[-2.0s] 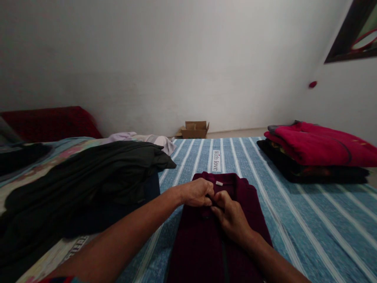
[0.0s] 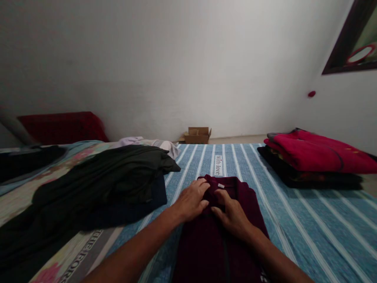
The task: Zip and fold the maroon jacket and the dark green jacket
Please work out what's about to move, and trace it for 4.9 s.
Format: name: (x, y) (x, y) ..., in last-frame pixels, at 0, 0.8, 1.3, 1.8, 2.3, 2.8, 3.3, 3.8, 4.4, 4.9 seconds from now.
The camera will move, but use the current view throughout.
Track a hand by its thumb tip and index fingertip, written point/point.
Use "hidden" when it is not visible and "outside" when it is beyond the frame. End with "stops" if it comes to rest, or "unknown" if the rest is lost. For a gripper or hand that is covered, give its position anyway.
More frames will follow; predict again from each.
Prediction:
left hand: (206, 204)/(212, 189) (205, 215)/(207, 203) (207, 224)/(209, 205) (206, 230)/(205, 209) (206, 231)/(205, 211) (198, 232)/(199, 212) (188, 213)/(190, 206) (197, 205)/(192, 212) (193, 209)/(188, 205) (210, 245)/(210, 233)
right hand: (215, 209)/(214, 195) (233, 207)/(230, 204) (240, 219)/(234, 216) (245, 218)/(239, 216) (247, 225)/(241, 224) (259, 243)/(253, 242) (268, 235)/(268, 227) (262, 221)/(263, 220) (257, 230)/(257, 225) (251, 237)/(250, 234)

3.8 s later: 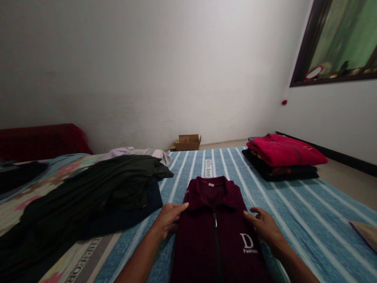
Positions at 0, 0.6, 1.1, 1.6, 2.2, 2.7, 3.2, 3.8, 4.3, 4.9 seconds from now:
maroon zip jacket: (216, 233) (217, 234) (217, 234) (217, 234) (215, 226) (215, 227) (214, 218) (239, 186) (270, 195) (365, 235)
left hand: (191, 203)/(187, 210) (188, 207)/(183, 205) (203, 234)/(203, 225) (185, 213)/(183, 216) (193, 208)/(195, 209) (194, 203)/(197, 200) (195, 199)/(197, 188) (219, 164)/(215, 156) (243, 174)/(236, 163) (302, 197)/(281, 181)
right hand: (245, 211)/(248, 211) (241, 218)/(242, 215) (237, 223)/(236, 222) (244, 212)/(249, 210) (237, 208)/(238, 216) (237, 207)/(232, 205) (237, 202)/(232, 190) (251, 163)/(247, 155) (280, 171)/(274, 162) (372, 200)/(343, 180)

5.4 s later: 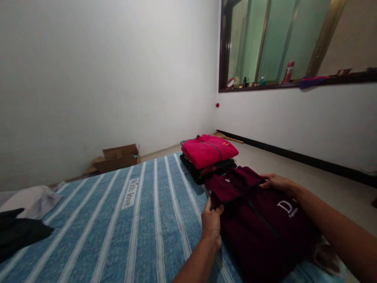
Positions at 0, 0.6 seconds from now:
left hand: (226, 206)/(214, 193) (224, 212)/(220, 204)

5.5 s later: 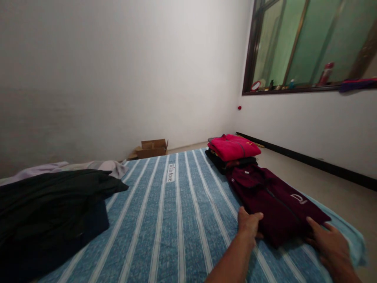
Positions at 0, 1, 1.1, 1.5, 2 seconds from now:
left hand: (263, 215)/(253, 208) (243, 254)/(240, 249) (226, 257)/(224, 252) (159, 254)/(160, 237) (155, 278)/(152, 250)

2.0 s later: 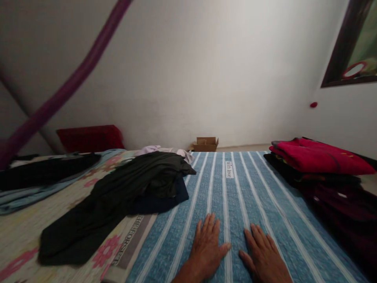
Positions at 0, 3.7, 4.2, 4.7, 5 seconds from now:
dark green jacket: (121, 193) (196, 197) (216, 205) (229, 214) (228, 219)
left hand: (228, 245)/(221, 221) (183, 214)/(185, 211) (288, 218)/(294, 219) (186, 207)/(184, 213) (191, 208)/(186, 208)
right hand: (241, 252)/(244, 233) (285, 215)/(284, 213) (234, 235)/(233, 222) (263, 240)/(258, 219) (257, 230)/(253, 228)

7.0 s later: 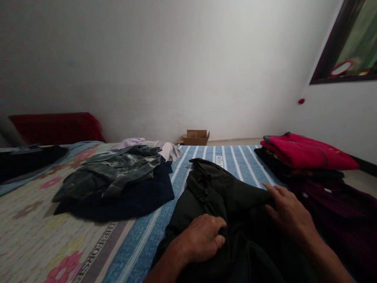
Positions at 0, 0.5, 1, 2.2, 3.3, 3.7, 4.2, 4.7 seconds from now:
dark green jacket: (239, 228) (235, 225) (231, 219) (231, 218) (232, 221) (233, 222) (232, 223) (228, 227)
left hand: (219, 238)/(224, 236) (207, 197)/(208, 192) (216, 194)/(216, 183) (208, 186)/(210, 180) (224, 202)/(221, 193) (221, 201)/(216, 199) (216, 193)/(213, 193) (209, 199)/(210, 197)
right hand: (269, 205)/(264, 187) (244, 191)/(245, 195) (249, 183)/(253, 183) (247, 178)/(248, 175) (252, 184)/(252, 179) (253, 183)/(248, 180) (252, 194)/(243, 187) (248, 221)/(251, 225)

